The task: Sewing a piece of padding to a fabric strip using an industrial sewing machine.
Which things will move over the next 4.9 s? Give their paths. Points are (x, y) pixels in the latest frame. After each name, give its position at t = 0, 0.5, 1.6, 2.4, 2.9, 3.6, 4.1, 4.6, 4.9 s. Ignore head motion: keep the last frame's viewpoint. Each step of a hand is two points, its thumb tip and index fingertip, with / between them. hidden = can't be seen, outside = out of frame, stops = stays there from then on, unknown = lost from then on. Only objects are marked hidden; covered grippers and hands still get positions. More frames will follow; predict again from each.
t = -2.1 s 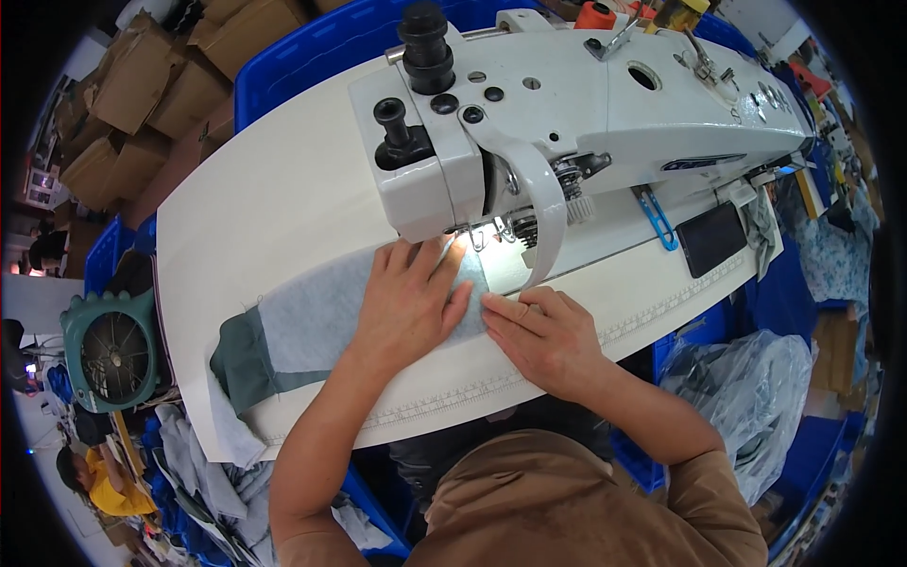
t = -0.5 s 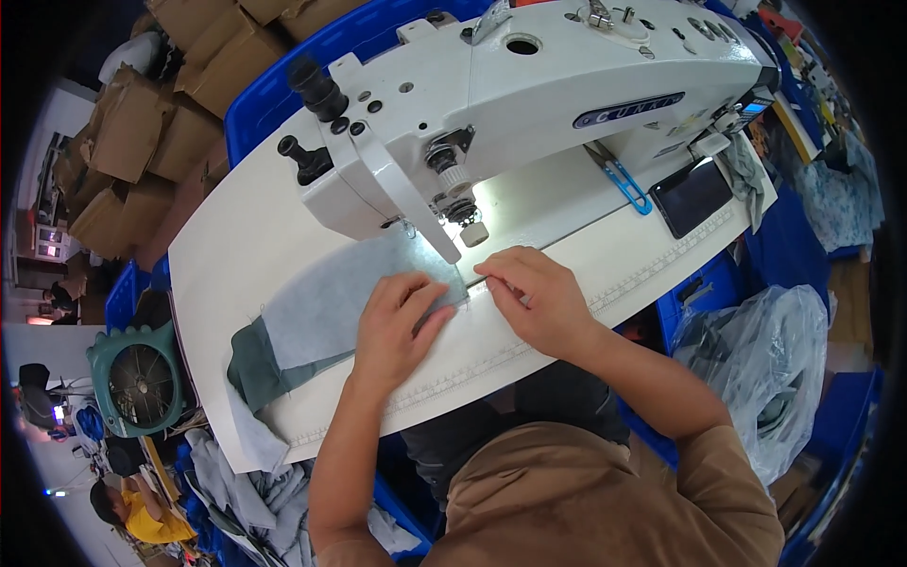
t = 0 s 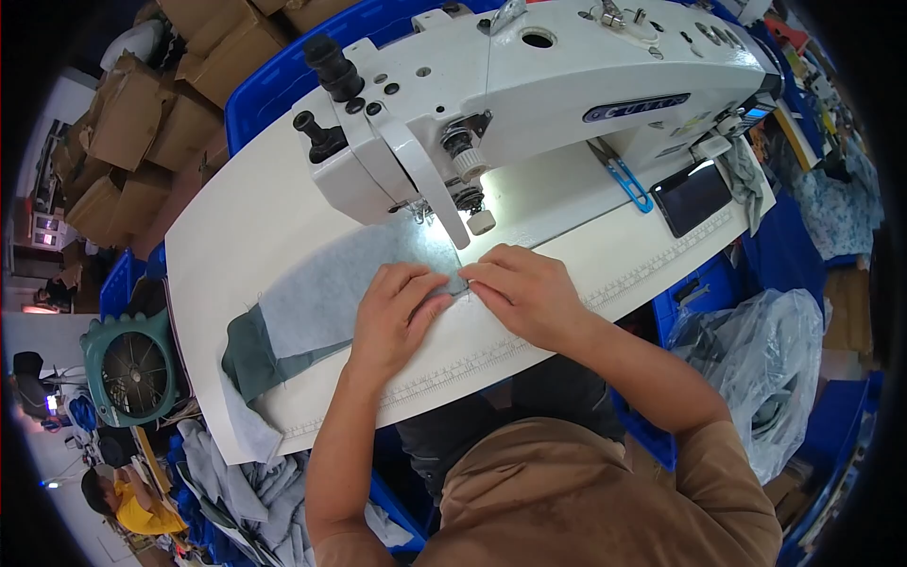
long seamed green strip with gray padding: (323, 295) (318, 292) (325, 296) (312, 277) (305, 251) (290, 245) (333, 339) (324, 331) (310, 347)
left hand: (444, 305)/(441, 280) (447, 305)/(441, 277) (445, 306)/(453, 290) (441, 283)/(449, 266) (420, 251)/(423, 237) (389, 217)/(389, 202) (300, 347)/(281, 316) (260, 384)/(257, 366) (253, 381)/(245, 358)
right hand: (479, 286)/(469, 273) (469, 291)/(464, 281) (492, 306)/(473, 282) (491, 282)/(467, 263) (479, 257)/(443, 235) (503, 219)/(495, 208) (504, 217)/(502, 209) (321, 421)/(305, 400) (329, 396)/(325, 383)

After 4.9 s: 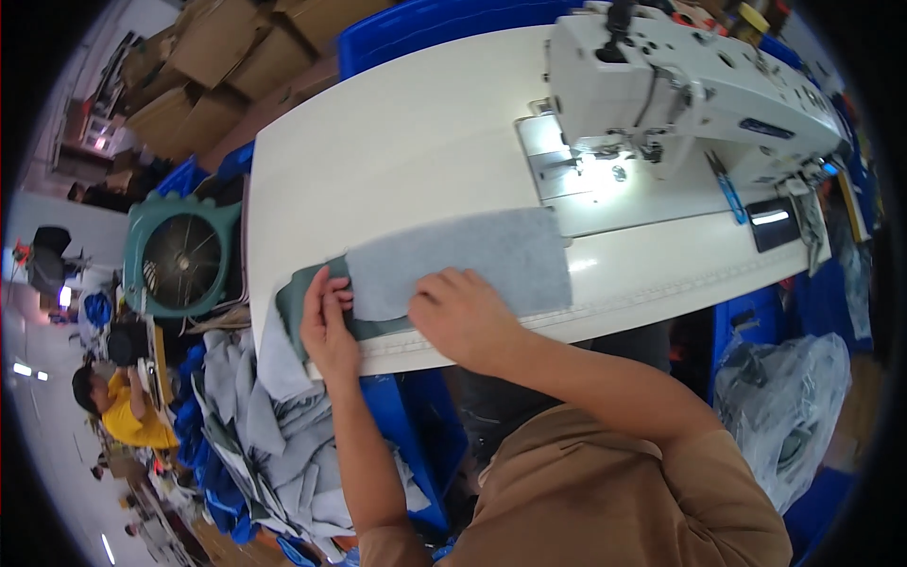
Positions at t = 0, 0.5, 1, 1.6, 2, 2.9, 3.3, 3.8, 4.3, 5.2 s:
long seamed green strip with gray padding: (411, 269) (421, 260) (438, 267) (501, 273) (456, 267) (499, 281) (499, 265) (500, 266) (463, 242) (463, 243)
left hand: (330, 293)/(328, 268) (333, 299)/(324, 270) (332, 301)/(331, 279) (372, 294)/(372, 278) (523, 266)/(535, 238) (562, 226)/(541, 238) (551, 206)/(528, 205) (550, 204)/(534, 198) (545, 242)/(561, 217) (546, 249)/(556, 210)
right hand: (420, 324)/(421, 308) (419, 317)/(419, 305) (434, 327)/(438, 313) (712, 259)/(717, 253) (597, 292)/(586, 237) (593, 279)/(603, 229) (564, 288)/(561, 238) (566, 287)/(557, 243) (609, 301)/(596, 268) (590, 282)/(582, 243)

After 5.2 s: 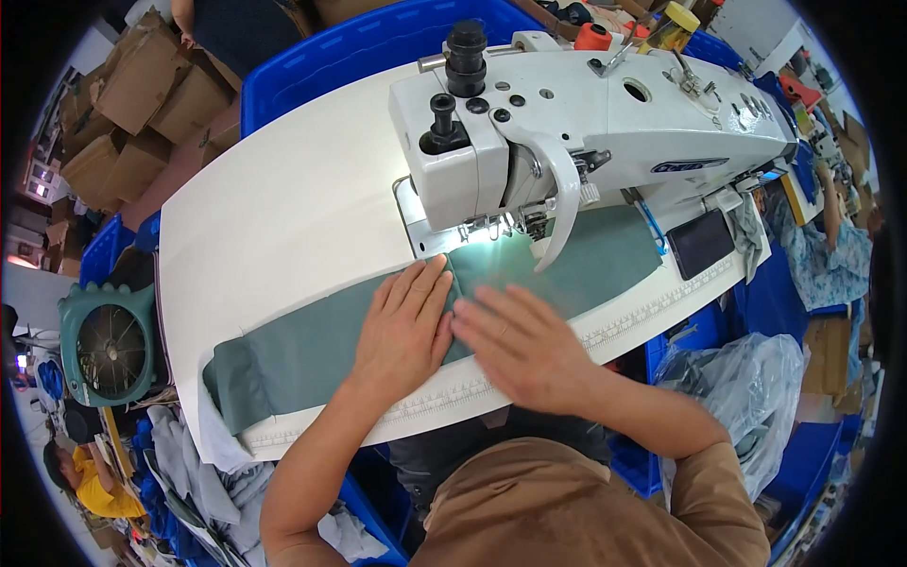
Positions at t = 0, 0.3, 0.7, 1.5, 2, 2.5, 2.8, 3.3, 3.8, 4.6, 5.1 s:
long seamed green strip with gray padding: (351, 326) (358, 316) (363, 309) (362, 302) (365, 298) (359, 302) (359, 294) (384, 284) (380, 281) (348, 257) (331, 240)
left hand: (442, 317)/(447, 275) (453, 305)/(458, 264) (463, 298)/(463, 260) (462, 292)/(464, 258) (458, 291)/(460, 256) (457, 289)/(463, 258) (452, 283)/(458, 252) (454, 343)/(471, 306) (451, 343)/(475, 309) (443, 287)/(456, 261) (433, 260)/(439, 244)
right hand: (490, 349)/(476, 311) (493, 350)/(482, 313) (493, 315)/(484, 276) (493, 313)/(487, 286) (493, 312)/(477, 282) (496, 312)/(479, 279) (493, 305)/(480, 270) (515, 329)/(496, 298) (514, 342)/(492, 313) (504, 287)/(477, 250) (508, 278)/(486, 247)

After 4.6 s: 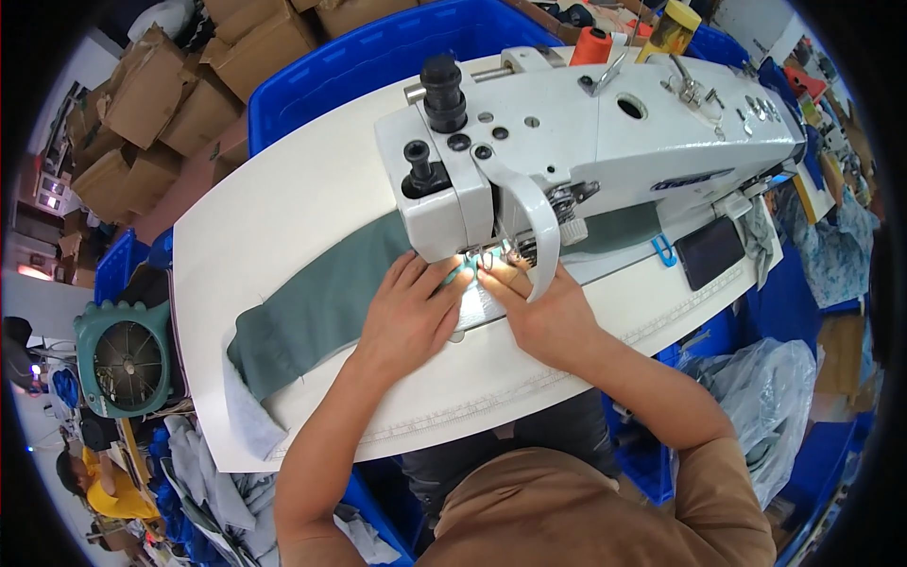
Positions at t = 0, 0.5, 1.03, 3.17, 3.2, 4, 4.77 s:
long seamed green strip with gray padding: (357, 276) (339, 261) (349, 237) (293, 138) (293, 138) (293, 138) hidden
left hand: (450, 304)/(463, 279) (440, 278)/(446, 262) (446, 266)/(448, 250) (315, 363)/(288, 328) (303, 365)/(273, 333) (327, 182)/(296, 157) (447, 370)/(423, 336)
right hand: (511, 303)/(483, 267) (515, 294)/(492, 264) (514, 281)/(511, 262) (543, 339)/(535, 326) (542, 336)/(534, 323) (548, 246)/(544, 230) (492, 359)/(486, 348)

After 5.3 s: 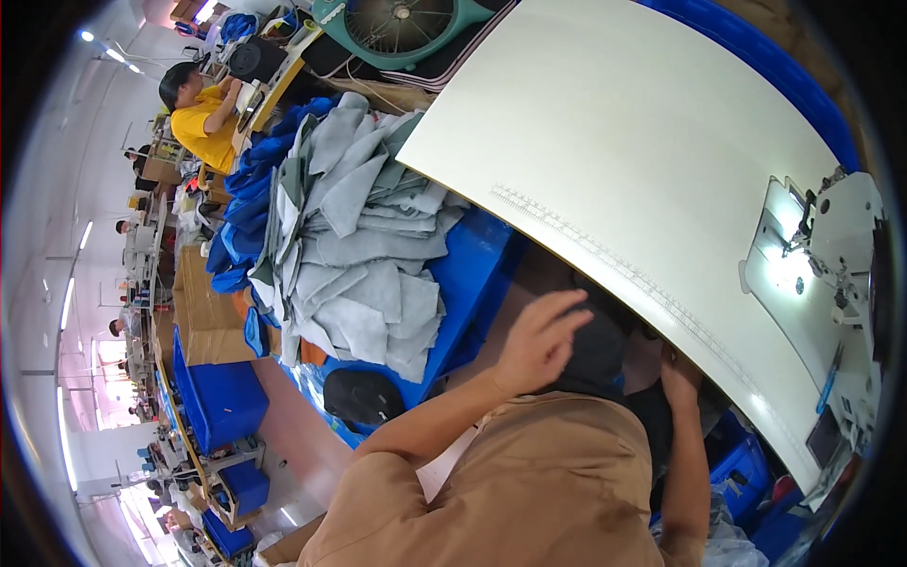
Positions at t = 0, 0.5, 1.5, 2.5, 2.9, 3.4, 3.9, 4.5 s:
green fabric panel with gray backing: hidden hidden hidden outside outside (724, 543) (757, 434) (711, 317)
left hand: (564, 337)/(587, 321) (597, 335)/(614, 326) (622, 217)/(632, 212) (652, 209)/(640, 209) (672, 217)/(661, 213) (679, 526)/(734, 508) (701, 463)/(759, 412) (624, 219)/(613, 219)
right hand: (664, 342)/(669, 336) (760, 535)/(776, 534) outside outside outside outside (747, 474)/(760, 468) (771, 345)/(770, 336)

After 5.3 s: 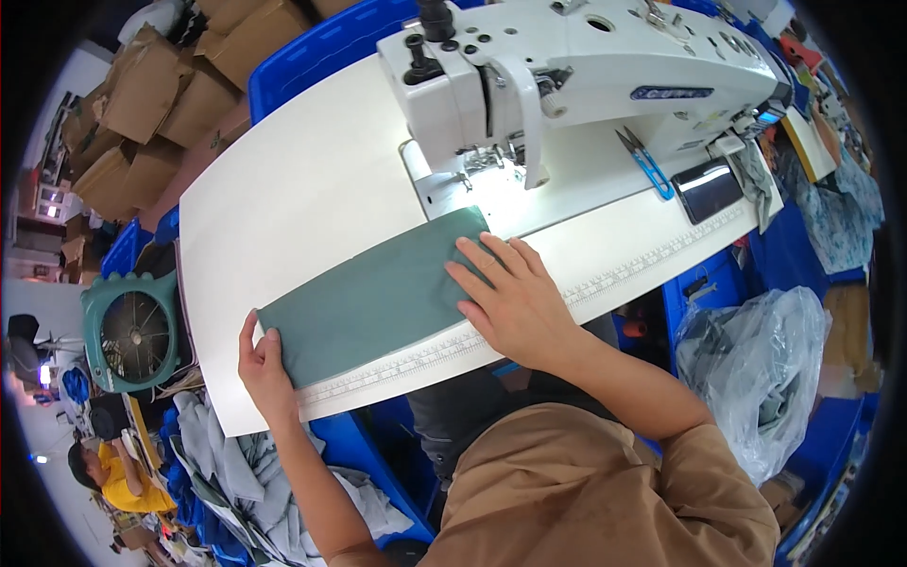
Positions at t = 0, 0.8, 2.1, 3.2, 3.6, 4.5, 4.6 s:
green fabric panel with gray backing: (380, 295) (356, 306) (393, 295) (380, 287) (354, 267) (326, 275) (394, 339)
gray padded panel with green face: hidden hidden (263, 459) (423, 428) (427, 296) (399, 283) (383, 285)
left hand: (269, 331)/(256, 314) (287, 342)/(279, 326) (246, 484)/(250, 488) (369, 418)/(369, 407) (374, 370)/(388, 348) (370, 373)/(367, 334) (339, 366)/(338, 326)
right hand: (466, 305)/(457, 268) (430, 289)/(403, 249) (427, 291)/(403, 256) (412, 314)/(396, 267) (418, 323)/(394, 265) (416, 315)/(410, 280) (416, 312)/(413, 278)

